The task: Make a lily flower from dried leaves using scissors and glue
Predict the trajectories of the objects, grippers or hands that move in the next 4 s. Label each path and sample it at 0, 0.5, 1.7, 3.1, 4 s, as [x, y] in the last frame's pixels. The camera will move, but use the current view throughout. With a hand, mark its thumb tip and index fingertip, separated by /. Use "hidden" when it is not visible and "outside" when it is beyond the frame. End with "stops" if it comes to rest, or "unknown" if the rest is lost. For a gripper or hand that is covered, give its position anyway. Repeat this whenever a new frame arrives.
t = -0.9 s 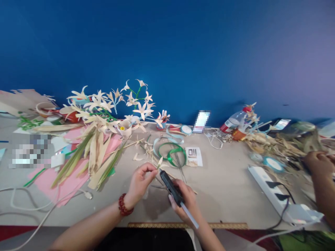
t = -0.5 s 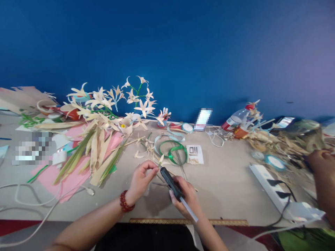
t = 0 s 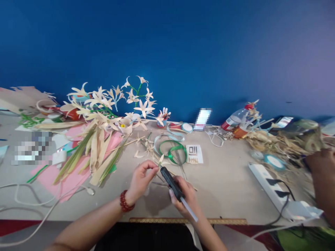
black hot glue gun: [172, 183] [171, 185] [202, 176] stops
small dried-leaf lily bud on a thin stem: [161, 161] [160, 161] [124, 148] [133, 157] [162, 163]
pale dried-leaf petal: hidden hidden hidden [140, 154] [165, 158]
left hand: [157, 168]/[156, 171] [158, 168]/[157, 171] [124, 157]/[123, 156] [131, 160]/[131, 161] [161, 167]/[159, 171]
right hand: [172, 192]/[171, 184] [172, 192]/[171, 186] [177, 167]/[175, 168] [139, 156]/[144, 154] [167, 163]/[167, 164]

